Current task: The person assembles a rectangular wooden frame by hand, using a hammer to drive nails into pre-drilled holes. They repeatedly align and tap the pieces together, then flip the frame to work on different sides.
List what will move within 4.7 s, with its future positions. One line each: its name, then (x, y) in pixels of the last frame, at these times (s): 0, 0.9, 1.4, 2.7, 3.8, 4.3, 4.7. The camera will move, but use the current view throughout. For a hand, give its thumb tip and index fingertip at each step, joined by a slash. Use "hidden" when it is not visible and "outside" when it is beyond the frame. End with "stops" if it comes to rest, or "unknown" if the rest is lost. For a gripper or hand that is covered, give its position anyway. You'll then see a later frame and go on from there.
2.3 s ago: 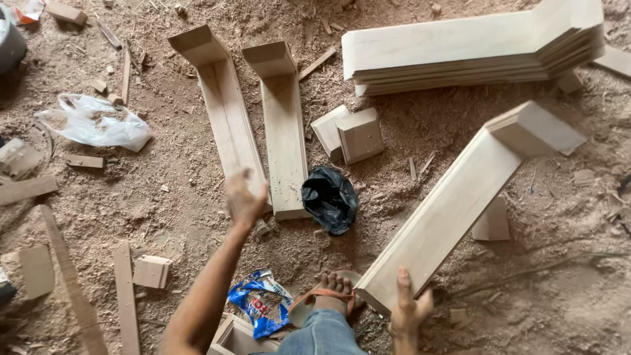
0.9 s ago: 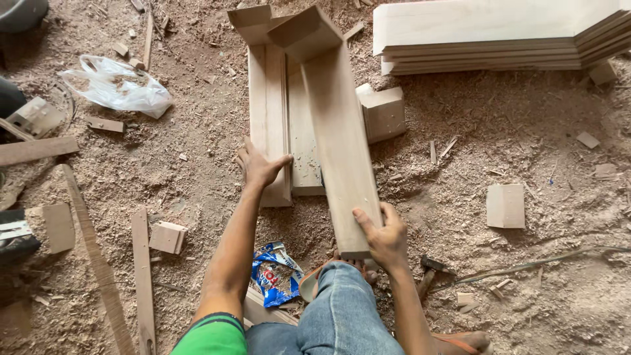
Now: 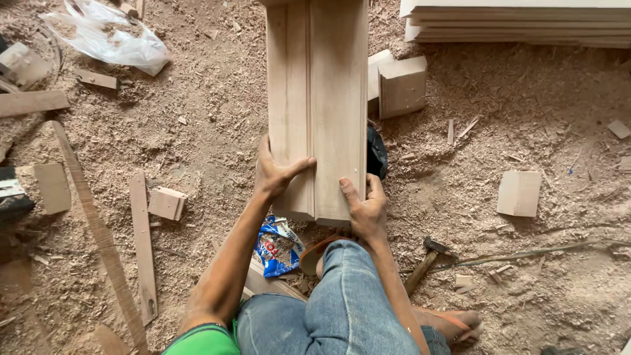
L-shaped wooden piece: (339, 108) (546, 170) outside outside outside stops
L-shaped wooden piece: (290, 104) (429, 119) (536, 261) (536, 329) (550, 314) stops
hammer with wooden handle: (426, 262) (426, 262) (426, 262) (426, 262) hidden (439, 257) (435, 251)
left hand: (311, 161)/(275, 131) (415, 182)/(386, 133) (515, 233)/(524, 233) (524, 273)/(531, 288) (386, 155)/(384, 153) (392, 157)/(385, 153) (432, 174)/(437, 167)
right hand: (345, 181)/(354, 177) (460, 234)/(457, 233) outside (616, 307)/outside (494, 297)/(472, 284) (453, 279)/(455, 276) (452, 277)/(460, 274)

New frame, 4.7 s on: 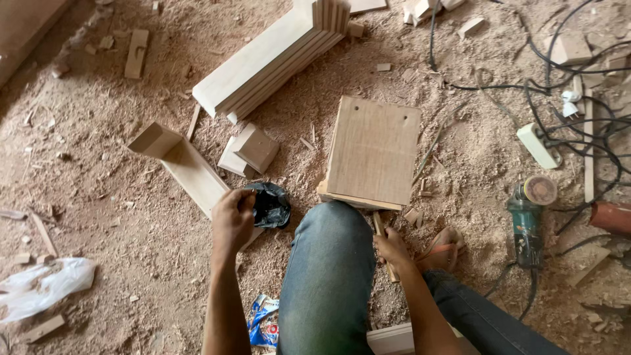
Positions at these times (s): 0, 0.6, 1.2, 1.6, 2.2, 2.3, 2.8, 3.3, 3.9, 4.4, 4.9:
L-shaped wooden piece: (363, 202) (363, 202) (363, 202) (363, 202) (363, 202) (363, 202) (363, 202) (352, 192) (365, 187) (366, 185) (377, 190)
hammer with wooden handle: (382, 235) (433, 215) (523, 225) (559, 242) outside (451, 206) (481, 189) (401, 184) (424, 189) (448, 228) (418, 219)
small metal nail: hidden hidden (396, 181) (394, 183) hidden hidden hidden (377, 176) stops
left hand: (252, 198)/(253, 192) (396, 190)/(397, 185) (391, 186)/(392, 178) (388, 188)/(388, 178) (391, 187)/(395, 177) (386, 187)/(392, 175) (376, 166)/(386, 159) (349, 203)/(402, 145) (350, 193)/(403, 143) (350, 194)/(398, 146) (350, 193)/(399, 148)
right hand: (375, 238)/(381, 231) (416, 225)/(415, 227) (496, 258)/(502, 228) (498, 272)/(532, 222) (532, 252)/(626, 207) (467, 246)/(447, 189) (456, 217)/(478, 178) (385, 213)/(387, 178) (390, 219)/(401, 183) (390, 252)/(425, 220) (373, 247)/(399, 212)

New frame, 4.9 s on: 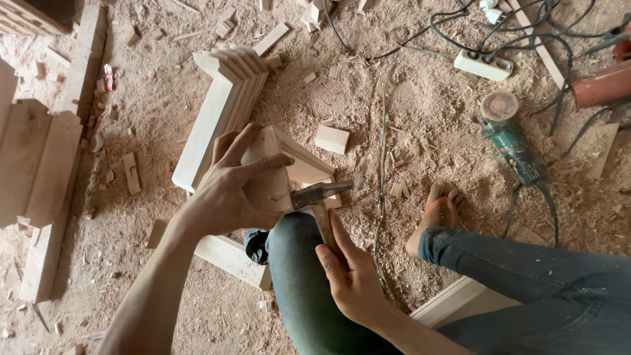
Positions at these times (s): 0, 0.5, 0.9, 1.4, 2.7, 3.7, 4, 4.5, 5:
L-shaped wooden piece: (268, 173) (264, 175) (269, 168) (263, 166) (273, 160) stops
L-shaped wooden piece: (315, 202) (306, 206) (310, 206) hidden (289, 213) (319, 189) stops
hammer with wooden handle: (322, 215) (324, 208) (308, 168) (291, 190) (288, 196) (294, 191) (293, 191) (299, 190) (289, 197)
left hand: (275, 221)/(289, 164) (273, 220)/(283, 163) (281, 219)/(285, 167) (288, 211)/(289, 167) (283, 222)/(291, 163) (255, 253)/(257, 256) (228, 249)/(231, 253) (213, 230)/(215, 220) (227, 223)/(220, 217)
right hand: (322, 255)/(332, 213) (325, 247)/(332, 204) (333, 222)/(319, 188) (332, 215)/(316, 184) (334, 208)/(285, 190) (327, 215)/(292, 184) (327, 216)/(292, 186) (332, 218)/(302, 182) (321, 225)/(290, 189)

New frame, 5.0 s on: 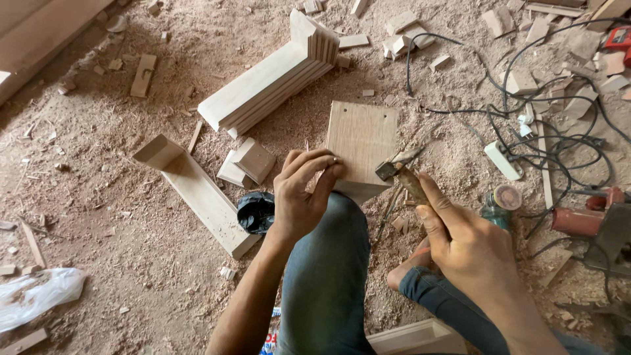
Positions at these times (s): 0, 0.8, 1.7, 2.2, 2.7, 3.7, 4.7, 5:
L-shaped wooden piece: (362, 141) (362, 141) (372, 142) (367, 138) (369, 142) (371, 146) (373, 142) (430, 144)
L-shaped wooden piece: (359, 191) (359, 191) (367, 189) (365, 187) (368, 188) (368, 191) (361, 189) (393, 195)
hammer with wooden handle: (409, 179) (384, 151) (426, 164) (367, 160) (513, 104) (455, 170) (368, 176) (448, 195)
small metal nail: (336, 161) (342, 161) (349, 168) (349, 168) (349, 168) (349, 168) hidden hidden
left hand: (336, 168)/(335, 159) (335, 167)/(336, 157) (346, 123)/(337, 97) (339, 128)/(333, 107) (340, 127)/(330, 105) (342, 133)/(335, 110) (346, 130)/(340, 107) (421, 131)/(406, 124)
right hand: (418, 216)/(421, 174) (403, 183)/(400, 145) (399, 188)/(406, 191) (411, 190)/(393, 159) (449, 178)/(435, 168) (447, 209)/(448, 169) (397, 215)/(382, 174) (456, 233)/(465, 197)

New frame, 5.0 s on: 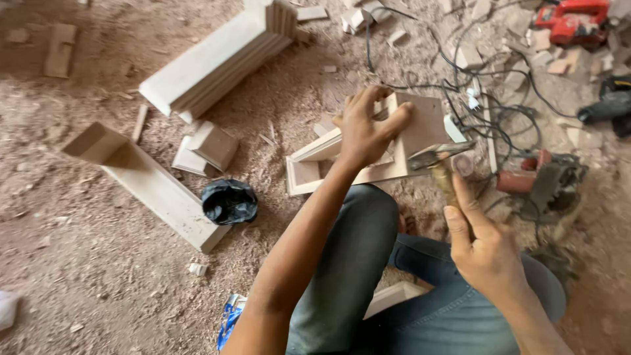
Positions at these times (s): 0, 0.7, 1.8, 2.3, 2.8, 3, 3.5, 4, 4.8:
L-shaped wooden piece: (409, 123) (356, 133) (333, 135) (358, 122) (258, 119) (252, 115) (338, 136) (331, 129) (322, 135)
L-shaped wooden piece: (365, 175) (345, 179) (321, 181) (309, 168) (290, 176) (291, 172) (328, 181) (320, 174) (310, 178)
hammer with wooden handle: (443, 176) (462, 179) (442, 201) (469, 198) (420, 195) (426, 186) (560, 175) (424, 160) (383, 165)
left hand: (409, 111)/(389, 103) (430, 113)/(411, 95) (408, 128)/(394, 105) (332, 92)/(337, 91) (284, 76)/(290, 77) (284, 77)/(290, 78) (337, 97)/(342, 97) (327, 101)/(332, 101) (322, 102)/(332, 103)
right hand: (452, 212)/(460, 176) (457, 215)/(473, 183) (427, 230)/(448, 199) (453, 228)/(463, 203) (426, 222)/(423, 201) (429, 215)/(428, 194) (513, 208)/(496, 205) (445, 197)/(434, 177) (413, 202)/(402, 174)

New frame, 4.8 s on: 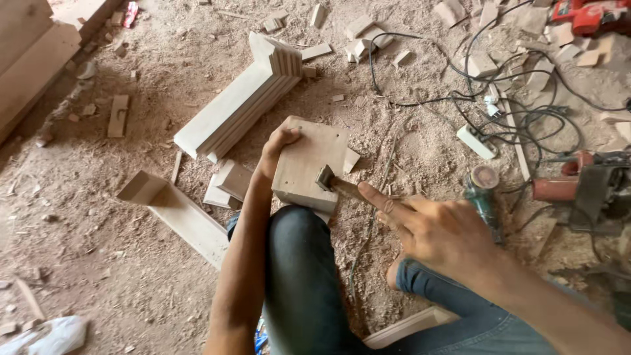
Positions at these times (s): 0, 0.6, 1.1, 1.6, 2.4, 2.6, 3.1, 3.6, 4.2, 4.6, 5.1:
L-shaped wooden piece: (311, 160) (245, 143) (245, 147) (249, 141) (376, 310) (302, 147) (326, 172) (339, 188) stops
L-shaped wooden piece: (306, 202) (262, 190) (248, 183) (271, 178) (349, 205) (226, 45) (310, 115) (336, 134) stops
hammer with wooden handle: (345, 187) (496, 196) hidden hidden (511, 181) (519, 177) (514, 172) (510, 175) (524, 190) (520, 188) (509, 185)
left hand: (291, 131)/(305, 130) (177, 128)/(176, 124) (156, 123)/(157, 117) (194, 130)/(195, 146) (348, 241)/(339, 228) (339, 217)/(324, 187) (322, 179)/(318, 164) (251, 197)/(253, 194) (244, 226)/(246, 231) (245, 220)/(239, 228) (266, 124)/(266, 113)
right hand: (385, 224)/(362, 195) (478, 236)/(477, 217) unknown

